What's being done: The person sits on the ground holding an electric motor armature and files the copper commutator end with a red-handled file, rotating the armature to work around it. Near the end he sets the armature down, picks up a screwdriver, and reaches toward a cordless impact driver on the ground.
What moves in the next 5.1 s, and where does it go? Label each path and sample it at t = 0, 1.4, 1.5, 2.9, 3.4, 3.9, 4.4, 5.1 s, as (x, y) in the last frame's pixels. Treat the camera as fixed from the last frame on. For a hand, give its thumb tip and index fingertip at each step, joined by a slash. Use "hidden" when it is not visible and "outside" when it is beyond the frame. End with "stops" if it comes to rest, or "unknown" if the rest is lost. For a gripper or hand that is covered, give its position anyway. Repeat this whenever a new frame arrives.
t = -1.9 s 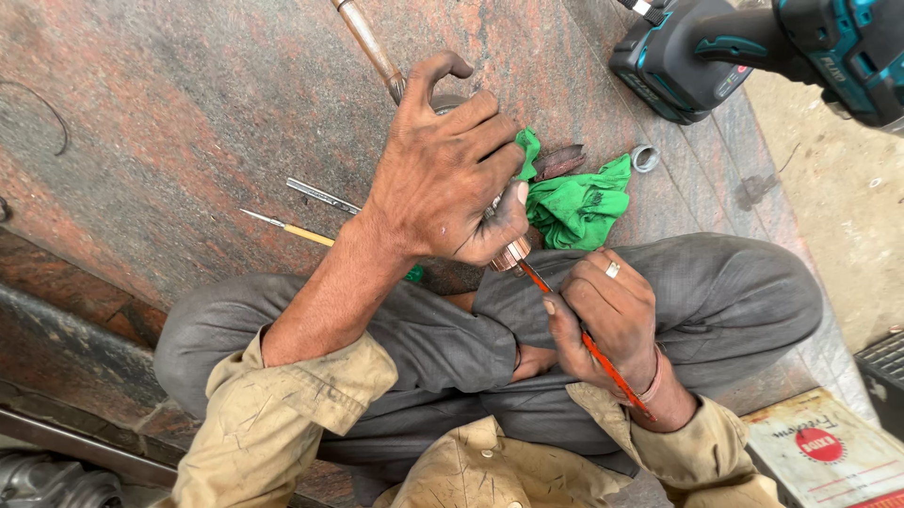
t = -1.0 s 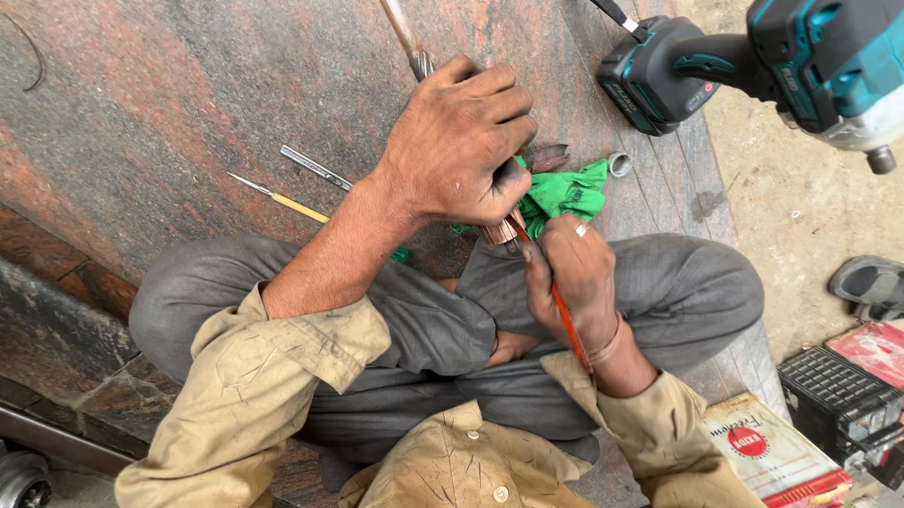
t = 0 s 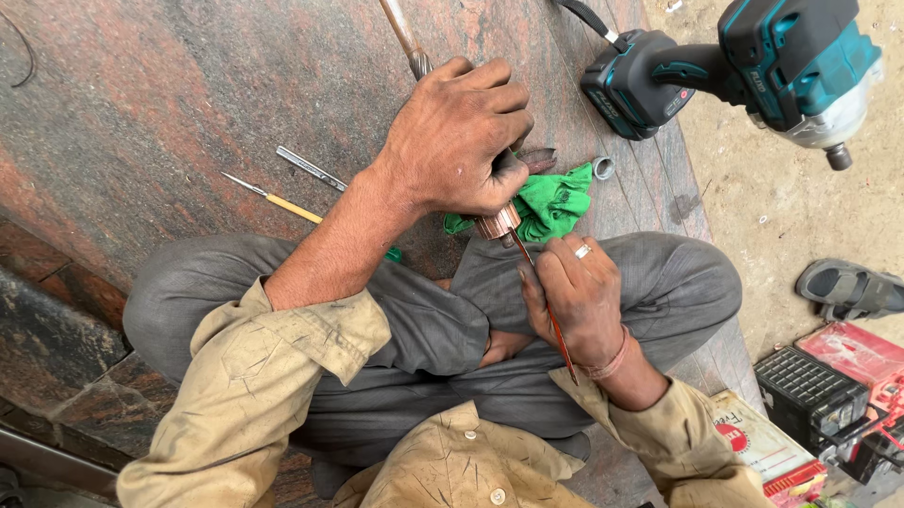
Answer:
red hacksaw blade (file): (549, 308) (564, 301) (562, 304) (532, 308) (566, 291) (567, 295) (547, 300) (538, 302)
right hand: (523, 264)/(544, 274) (536, 261)/(545, 264) (535, 264)/(546, 267) (515, 262)/(532, 273) (543, 251)/(550, 260) (540, 245)/(553, 257) (523, 256)/(543, 269) (517, 257)/(537, 270)

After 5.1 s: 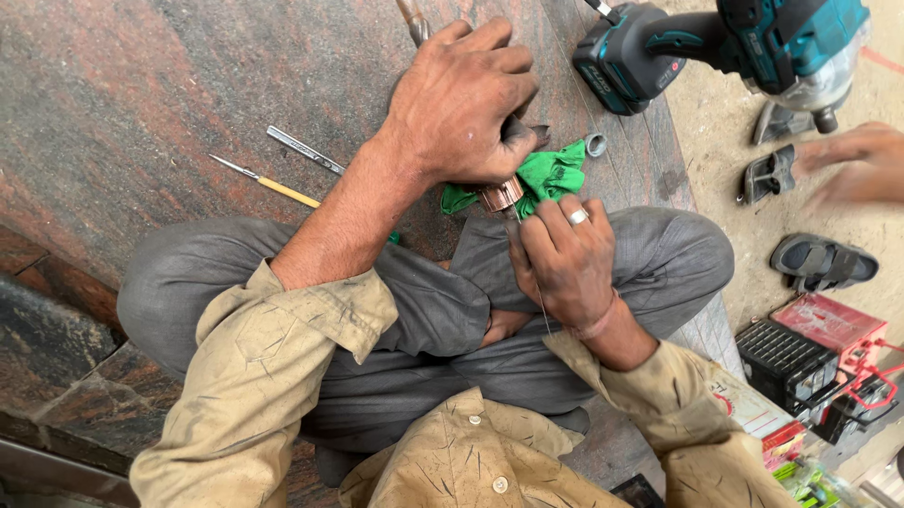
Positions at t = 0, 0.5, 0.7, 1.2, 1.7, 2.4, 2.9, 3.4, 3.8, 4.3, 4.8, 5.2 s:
red hacksaw blade (file): (535, 277) (548, 278) (555, 264) (562, 260) (565, 265) (572, 253) (547, 263) (544, 285) (541, 286) (544, 281) (549, 277) (552, 271)
right hand: (513, 233)/(533, 246) (521, 230)/(540, 243) (528, 224)/(544, 235) (541, 219)/(549, 231) (540, 221)/(545, 230) (537, 208)/(544, 223) (522, 219)/(534, 222) (519, 229)/(539, 235) (524, 238)/(541, 244) (520, 230)/(539, 234) (523, 220)/(538, 226) (527, 226)/(539, 231)

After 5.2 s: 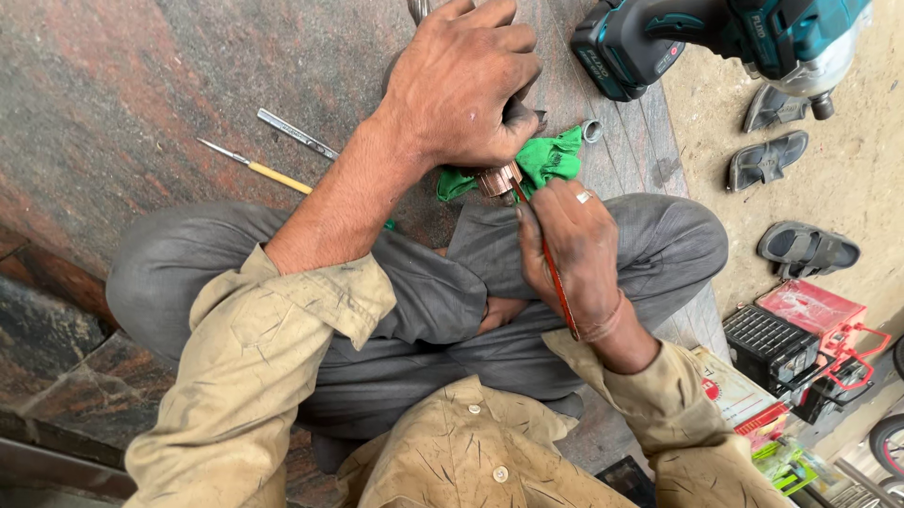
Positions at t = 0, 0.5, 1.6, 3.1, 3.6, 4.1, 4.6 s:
red hacksaw blade (file): (548, 258) (586, 260) (547, 245) (537, 254) (547, 245) (549, 257) (557, 237)
right hand: (523, 213)/(535, 218) (553, 212)/(555, 221) (522, 193)/(531, 196) (510, 203)/(527, 212) (519, 202)/(532, 206) (519, 211)/(532, 216) (523, 194)/(538, 208)

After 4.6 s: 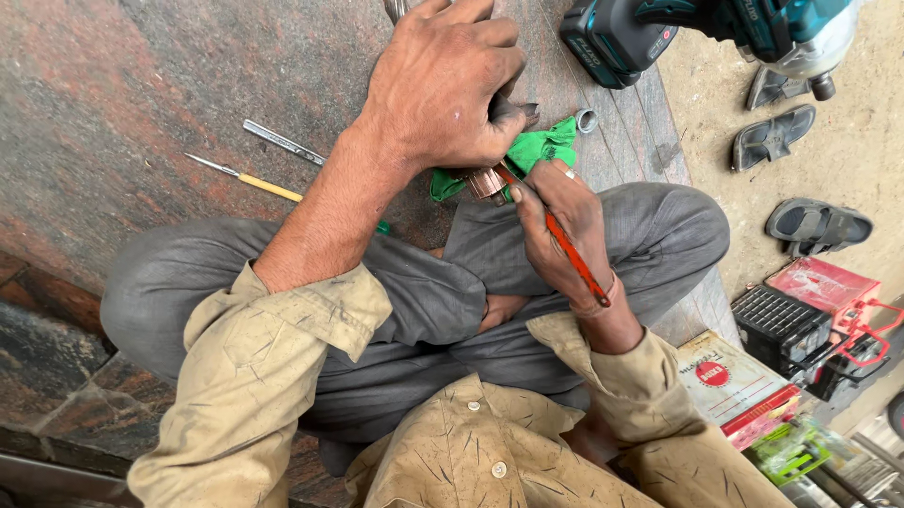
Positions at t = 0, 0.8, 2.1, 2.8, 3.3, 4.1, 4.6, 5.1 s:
red hacksaw blade (file): (557, 233) (554, 236) (553, 253) (552, 254) (532, 251) (528, 251) (528, 256) (519, 245)
left hand: (511, 112)/(486, 87) (514, 120)/(487, 90) (513, 123)/(486, 91) (508, 127)/(488, 90) (493, 114)/(474, 89) (486, 107)/(471, 82) stops
right hand: (519, 190)/(536, 204) (518, 197)/(534, 206) (515, 209)/(530, 215) (516, 207)/(533, 215) (500, 207)/(515, 215) (497, 208)/(513, 213) (498, 211)/(515, 219) (492, 197)/(507, 202)

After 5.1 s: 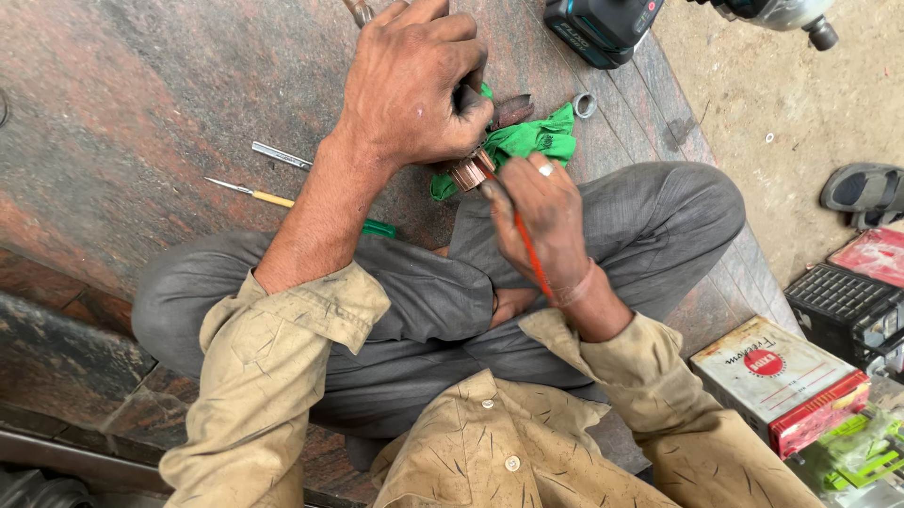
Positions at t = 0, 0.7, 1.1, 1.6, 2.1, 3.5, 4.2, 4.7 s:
left hand: (472, 105)/(456, 79) (475, 110)/(456, 88) (477, 111)/(458, 86) (482, 117)/(461, 91) (491, 117)/(463, 93) (481, 125)/(460, 93) (480, 125)/(455, 98) (474, 126)/(454, 101)
right hand: (493, 191)/(507, 194) (494, 199)/(512, 204) (498, 205)/(514, 209) (499, 204)/(517, 210) (500, 202)/(519, 208) (486, 201)/(504, 205) (490, 199)/(508, 206) (493, 206)/(511, 215)

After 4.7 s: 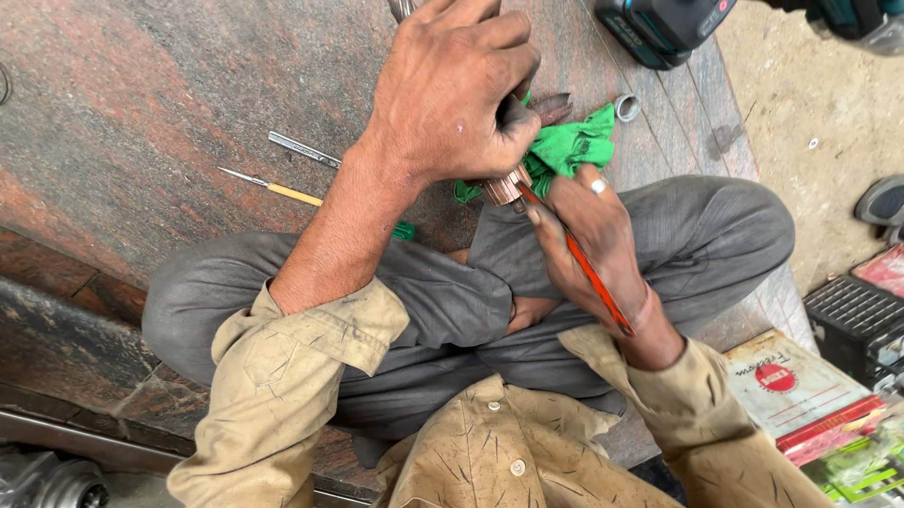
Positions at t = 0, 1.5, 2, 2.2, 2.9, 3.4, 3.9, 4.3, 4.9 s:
motor armature with copper commutator: (506, 185) (502, 186) (498, 187) (500, 186) (501, 184) (502, 188) (501, 197) (499, 200) (493, 200)
red hacksaw blade (file): (578, 254) (582, 250) (582, 239) (572, 253) (564, 288) (616, 249) (595, 268) (584, 274) (564, 290)
left hand: (521, 118)/(501, 87) (520, 120)/(494, 93) (508, 119)/(498, 87) (509, 120)/(496, 88) (517, 121)/(504, 87) (500, 127)/(492, 99) (501, 147)/(502, 102) (500, 153)/(496, 107) (497, 141)/(486, 108)
right hand: (533, 209)/(554, 221) (535, 213)/(556, 219) (530, 202)/(552, 211) (526, 213)/(545, 221) (525, 232)/(539, 230) (558, 211)/(572, 217) (541, 236)/(557, 240) (532, 243)/(548, 244) (517, 244)/(538, 244)

